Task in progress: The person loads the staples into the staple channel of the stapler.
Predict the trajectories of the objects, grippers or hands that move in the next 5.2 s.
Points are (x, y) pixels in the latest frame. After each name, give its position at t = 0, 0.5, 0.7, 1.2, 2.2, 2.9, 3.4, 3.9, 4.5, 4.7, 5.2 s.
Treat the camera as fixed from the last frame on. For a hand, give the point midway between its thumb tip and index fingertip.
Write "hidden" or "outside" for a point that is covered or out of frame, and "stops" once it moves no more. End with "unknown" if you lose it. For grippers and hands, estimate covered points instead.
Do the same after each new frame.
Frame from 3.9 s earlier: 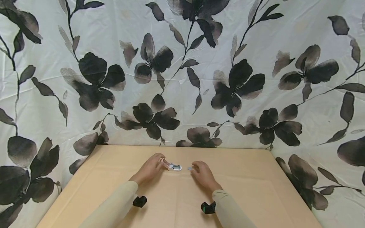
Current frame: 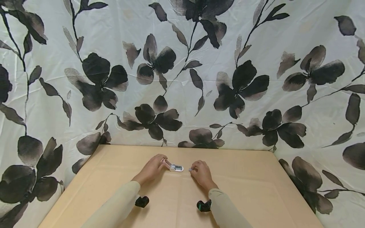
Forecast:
silver strip of staples: (190, 170) (190, 169) (190, 169) (189, 168) (186, 167) (183, 167) (182, 167) (180, 167) stops
right hand: (189, 172) (188, 171) (188, 171) (188, 170) (185, 169) (183, 169) (181, 169) (179, 168) stops

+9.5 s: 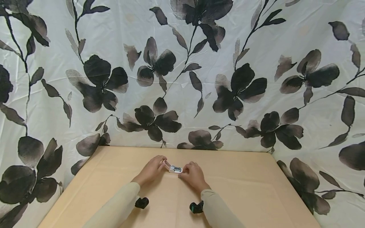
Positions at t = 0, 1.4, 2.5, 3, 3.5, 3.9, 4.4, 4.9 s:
right hand: (179, 175) (179, 170) (177, 166) (179, 165) (178, 166) (177, 169) stops

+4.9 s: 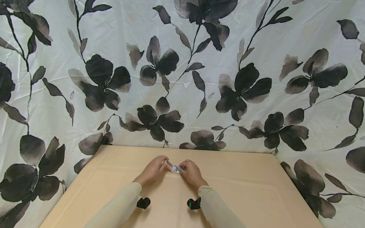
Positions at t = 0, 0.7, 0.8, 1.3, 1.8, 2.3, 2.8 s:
left hand: (166, 163) (166, 163) (166, 163) (166, 163) (167, 163) (172, 161) (176, 164)

